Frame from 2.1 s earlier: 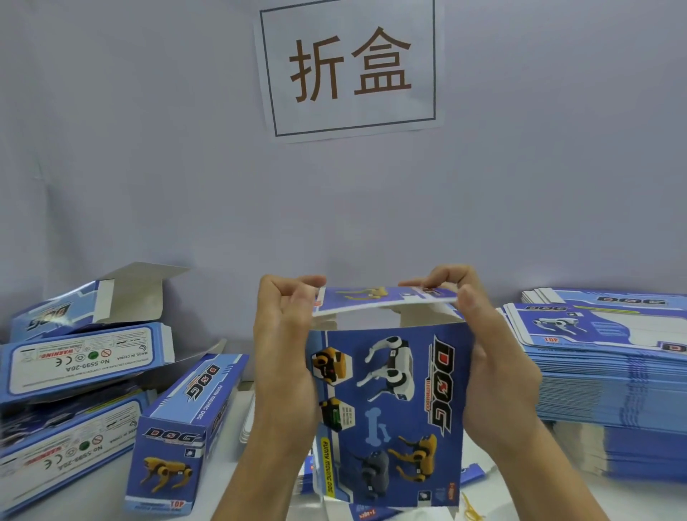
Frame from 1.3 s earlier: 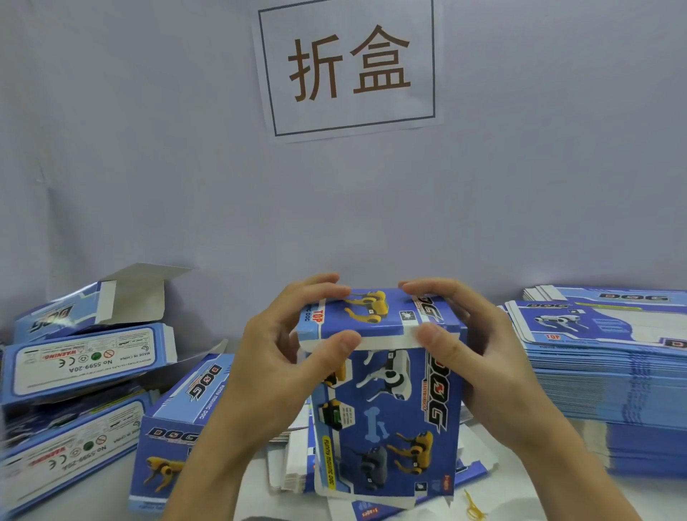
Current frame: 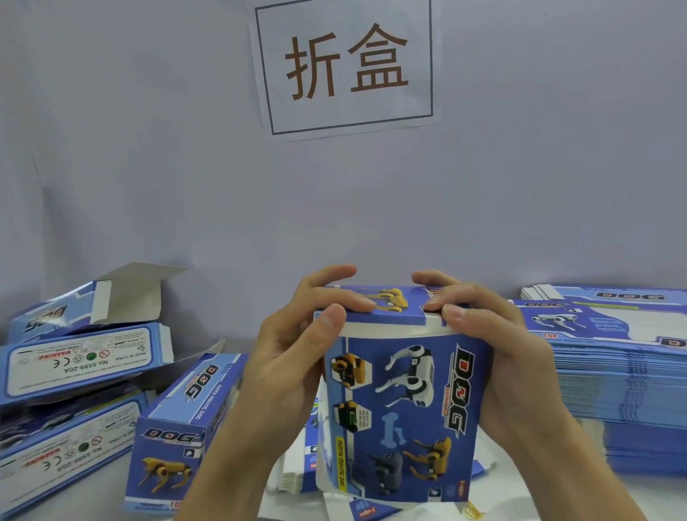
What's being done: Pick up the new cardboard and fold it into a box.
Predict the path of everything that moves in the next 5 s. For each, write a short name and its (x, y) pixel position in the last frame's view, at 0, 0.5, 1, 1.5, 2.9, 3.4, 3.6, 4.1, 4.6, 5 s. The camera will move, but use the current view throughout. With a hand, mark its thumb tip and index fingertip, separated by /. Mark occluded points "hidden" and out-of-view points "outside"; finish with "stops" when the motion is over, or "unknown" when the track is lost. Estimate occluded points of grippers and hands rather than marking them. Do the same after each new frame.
blue robot dog carton: (401, 400) (412, 407) (397, 400) (403, 395) (414, 296) (388, 413) (387, 417) (395, 445) stops
left hand: (339, 298)/(366, 302) (382, 291)/(400, 300) (363, 305)/(373, 303) (367, 318)/(385, 309) (359, 330)/(363, 334) (321, 306)/(303, 290) (319, 312)/(308, 306) (338, 340)/(330, 310) (343, 339)/(349, 351) (349, 347)/(355, 348)
right hand: (445, 323)/(431, 323) (461, 310)/(432, 305) (421, 326)/(404, 303) (430, 311)/(415, 313) (457, 288)/(463, 295) (391, 336)/(414, 260) (384, 334)/(394, 273) (415, 343)/(413, 324) (430, 326)/(402, 342) (412, 345)/(403, 341)

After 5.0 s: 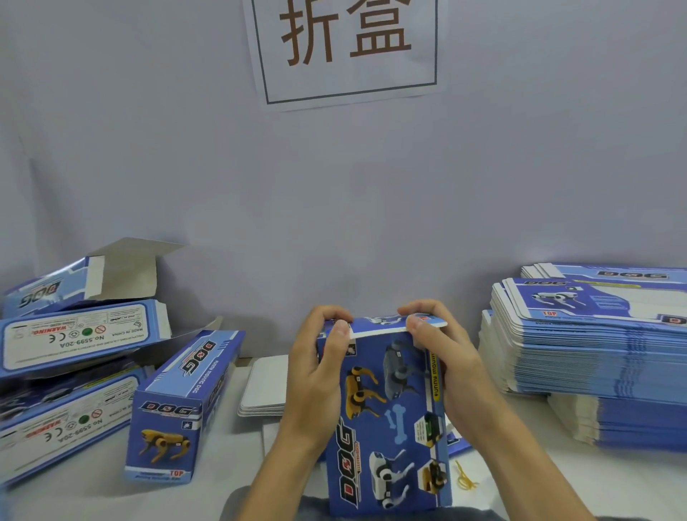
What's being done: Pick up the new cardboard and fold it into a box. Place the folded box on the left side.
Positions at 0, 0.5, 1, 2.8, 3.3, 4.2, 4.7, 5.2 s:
blue robot dog carton: (389, 417) (375, 419) (387, 420) (413, 394) outside stops
blue robot dog carton: (265, 384) (265, 384) (265, 384) (265, 384) (265, 384) (348, 268) (406, 281) (376, 305)
left hand: (346, 322)/(352, 323) (338, 323)/(342, 322) (365, 336)/(352, 325) (361, 390)/(388, 393) (335, 345)/(332, 326) (311, 306)/(327, 310) (343, 294)/(336, 275) (320, 298)/(319, 283)
right hand: (409, 320)/(401, 317) (404, 323)/(395, 325) (394, 323)/(394, 325) (454, 345)/(442, 338) (414, 361)/(408, 348) (413, 320)/(410, 307) (454, 295)/(432, 289) (441, 308)/(436, 273)

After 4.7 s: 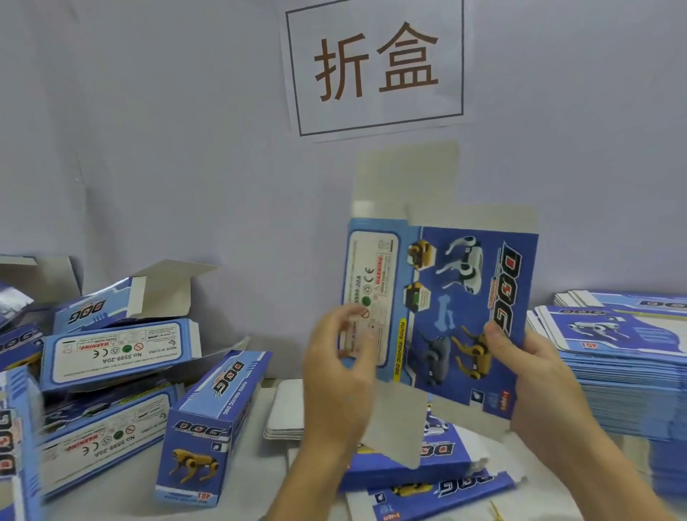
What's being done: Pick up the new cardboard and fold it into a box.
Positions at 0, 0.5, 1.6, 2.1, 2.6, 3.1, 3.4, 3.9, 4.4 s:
blue robot dog carton: (438, 309) (409, 334) (399, 346) (435, 369) (414, 395) (432, 405) (429, 414) (435, 425) (419, 417)
left hand: (374, 320)/(367, 301) (353, 324)/(350, 309) (408, 336)/(335, 287) (421, 352)/(408, 327) (376, 310)/(333, 268) (398, 314)/(394, 299) (348, 294)/(365, 328) (355, 313)/(364, 264) (354, 296)/(357, 306)
right hand: (488, 325)/(464, 318) (475, 339)/(468, 301) (437, 345)/(432, 320) (467, 317)/(493, 252) (419, 343)/(459, 266) (445, 334)/(435, 303) (464, 293)/(444, 319) (466, 305)/(442, 281) (454, 308)/(428, 308)

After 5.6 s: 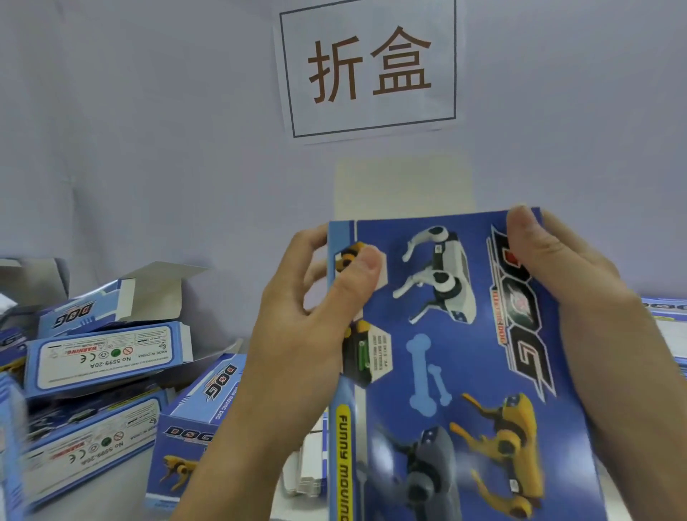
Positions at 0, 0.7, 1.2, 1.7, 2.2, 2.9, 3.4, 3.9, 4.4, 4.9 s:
blue robot dog carton: hidden hidden hidden hidden (490, 457) (450, 414) (447, 378) (421, 410) (419, 401) (426, 400)

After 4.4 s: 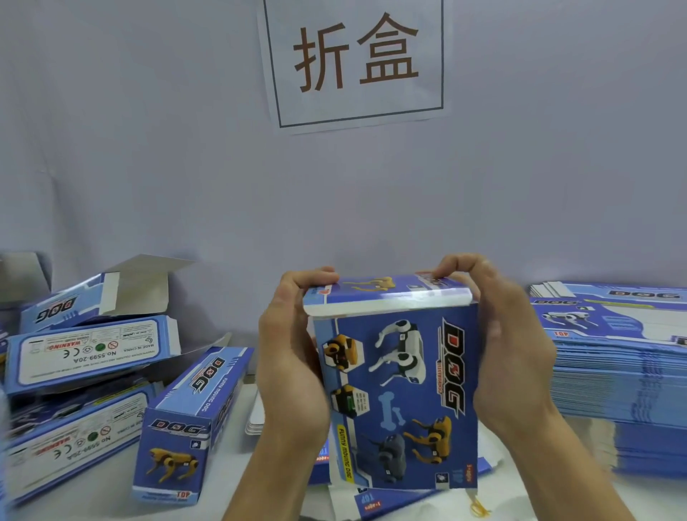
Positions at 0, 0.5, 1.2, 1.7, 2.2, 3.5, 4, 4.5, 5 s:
blue robot dog carton: (399, 389) (406, 387) (412, 387) (414, 385) (413, 387) (405, 386) (325, 284) (361, 270) (423, 330)
left hand: (303, 284)/(337, 278) (352, 284)/(348, 270) (362, 290)/(376, 280) (368, 300)/(378, 279) (377, 313)/(384, 292) (368, 310)/(365, 303) (265, 278)/(232, 278) (323, 301)/(310, 306) (346, 301)/(316, 288)
right hand: (465, 277)/(441, 287) (438, 278)/(430, 271) (460, 296)/(443, 290) (469, 287)/(448, 288) (474, 293)/(448, 290) (463, 306)/(445, 300) (470, 269)/(480, 246) (402, 296)/(410, 278) (451, 299)/(492, 243)

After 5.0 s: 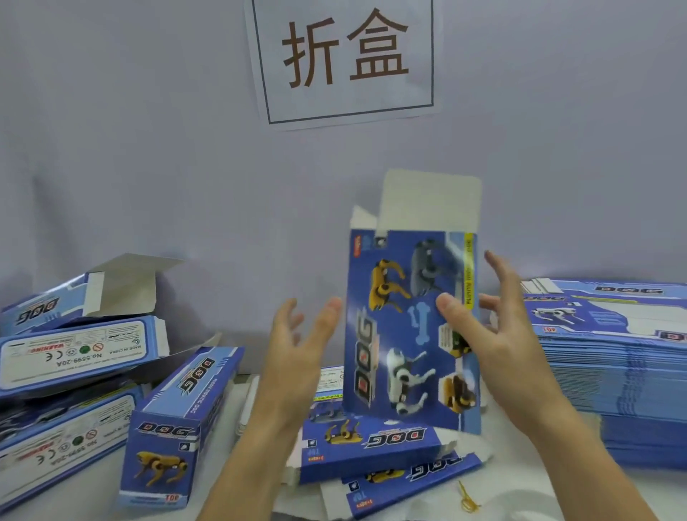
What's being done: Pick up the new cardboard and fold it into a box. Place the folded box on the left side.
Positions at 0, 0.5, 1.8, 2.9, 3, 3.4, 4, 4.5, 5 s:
blue robot dog carton: (413, 328) (402, 406) (391, 432) (390, 424) (394, 411) (394, 325) (111, 160) (5, 364) (5, 364)
blue robot dog carton: (360, 430) (360, 430) (360, 430) (360, 430) (360, 430) (360, 430) (360, 430) (365, 410) (356, 301)
left hand: (335, 299)/(306, 287) (366, 314)/(332, 274) (321, 323)/(343, 336) (377, 369)/(339, 317) (390, 388)/(366, 349) (351, 370)/(361, 351) (183, 279)/(204, 254) (378, 460)/(367, 405) (328, 342)/(326, 325)
right hand: (441, 296)/(481, 240) (414, 313)/(438, 254) (434, 316)/(408, 333) (395, 353)/(433, 293) (423, 333)/(449, 292) (517, 328)/(502, 316) (464, 355)/(448, 349) (443, 368)/(429, 359) (415, 338)/(411, 322)

